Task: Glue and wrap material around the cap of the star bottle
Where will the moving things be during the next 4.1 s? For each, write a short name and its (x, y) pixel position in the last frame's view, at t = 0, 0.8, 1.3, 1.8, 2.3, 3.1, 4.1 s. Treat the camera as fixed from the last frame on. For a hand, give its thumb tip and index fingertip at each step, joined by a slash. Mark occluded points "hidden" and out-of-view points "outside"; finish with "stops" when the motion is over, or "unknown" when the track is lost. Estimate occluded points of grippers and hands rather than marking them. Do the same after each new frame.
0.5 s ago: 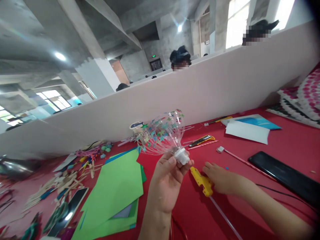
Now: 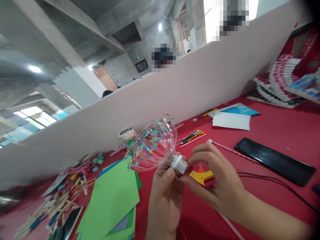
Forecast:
left hand: (172, 169)/(173, 158) (174, 173)/(172, 159) (177, 171)/(177, 159) (181, 172)/(179, 162) (179, 171)/(176, 162) (178, 169)/(177, 162) (177, 168)/(179, 162)
right hand: (187, 175)/(190, 168) (191, 169)/(192, 166) (191, 168)/(194, 160) (195, 169)/(192, 161) (196, 168)/(194, 159) (193, 168)/(189, 160) (193, 167)/(190, 161)

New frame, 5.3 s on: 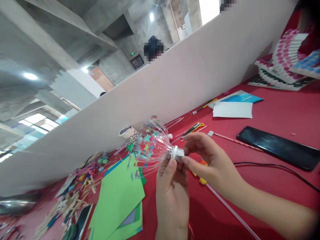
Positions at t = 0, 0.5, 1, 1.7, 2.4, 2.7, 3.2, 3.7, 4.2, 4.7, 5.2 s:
clear cut plastic bottle with colorful stars: (154, 147) (154, 146) (151, 148) (155, 145) (158, 142) (163, 138) (164, 142) (160, 145) (159, 145) (159, 145) (162, 144)
left hand: (174, 159)/(173, 151) (175, 160)/(173, 153) (174, 165)/(170, 156) (177, 166)/(178, 157) (179, 163)/(182, 155) (178, 161)/(182, 152) (182, 163)/(184, 153) (176, 161)/(179, 153) (174, 163)/(177, 155) stops
right hand: (185, 158)/(185, 142) (186, 159)/(186, 141) (189, 163)/(184, 158) (191, 164)/(187, 156) (192, 162)/(189, 156) (197, 159)/(188, 156) (194, 161)/(186, 159) (193, 162)/(186, 158) (192, 162)/(185, 157) (192, 164)/(186, 160) (195, 163)/(186, 159)

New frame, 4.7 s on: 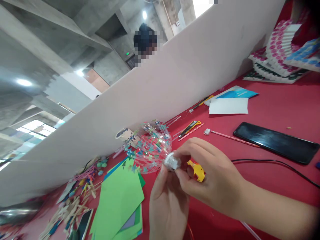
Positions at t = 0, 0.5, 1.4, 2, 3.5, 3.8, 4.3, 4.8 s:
clear cut plastic bottle with colorful stars: (150, 149) (153, 148) (155, 148) (151, 148) (159, 156) (159, 156) (158, 155) (157, 155)
left hand: (168, 166)/(170, 159) (168, 166)/(170, 159) (170, 165)/(176, 161) (173, 162)/(178, 158) (182, 167)/(181, 170) (182, 167)/(181, 175) (179, 165)/(181, 167) (178, 163)/(181, 170)
right hand: (184, 168)/(177, 164) (187, 167)/(177, 163) (186, 168)/(180, 166) (188, 168)/(177, 167) (199, 175)/(189, 176) (198, 174)/(190, 176) (192, 171)/(186, 170) (192, 171)/(186, 170)

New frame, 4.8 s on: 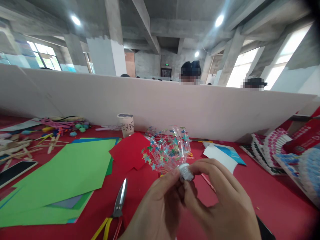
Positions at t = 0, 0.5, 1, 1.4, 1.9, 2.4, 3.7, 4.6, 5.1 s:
clear cut plastic bottle with colorful stars: (170, 152) (168, 150) (168, 150) (168, 150) (168, 150) (168, 150) (164, 142) (169, 164) (167, 156)
left hand: (179, 169)/(183, 175) (178, 167)/(179, 172) (179, 169)/(181, 171) (179, 170)/(181, 173) (179, 169)/(183, 172) (180, 167)/(183, 169) (179, 166)/(182, 163) (187, 190)/(180, 178) (186, 177)/(185, 169)
right hand: (194, 180)/(192, 176) (193, 179)/(190, 174) (193, 179)/(190, 173) (194, 179)/(191, 173) (194, 180)/(191, 174) (193, 179)/(190, 174) (189, 176)/(189, 166) (192, 188)/(198, 181) (190, 184)/(192, 172)

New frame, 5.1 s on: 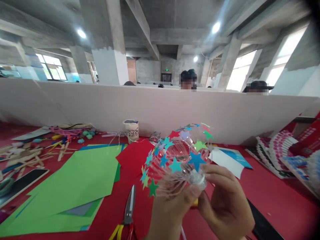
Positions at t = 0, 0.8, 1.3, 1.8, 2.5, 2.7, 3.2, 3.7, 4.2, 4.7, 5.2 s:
clear cut plastic bottle with colorful stars: (179, 162) (183, 165) (195, 180) (176, 160) (172, 152) stops
right hand: (202, 188)/(205, 177) (194, 179)/(197, 170) (198, 184)/(203, 179) (192, 176)/(194, 169) (195, 176)/(192, 169) (196, 175)/(193, 170) (197, 176)/(194, 172) (196, 176)/(194, 171) stops

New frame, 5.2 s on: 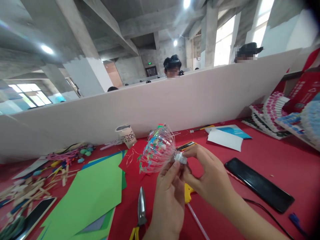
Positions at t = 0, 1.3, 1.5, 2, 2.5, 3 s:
clear cut plastic bottle with colorful stars: (161, 149) (160, 146) (160, 145) (165, 145) (161, 146) (155, 141)
left hand: (179, 161)/(178, 157) (177, 162)/(177, 156) (177, 163)/(177, 156) (178, 164)/(184, 162) (178, 163)/(180, 158) (164, 157)/(171, 155)
right hand: (189, 166)/(185, 161) (187, 166)/(183, 161) (187, 167)/(183, 162) (193, 171)/(187, 166) (194, 171)/(187, 166) (192, 166)/(192, 161)

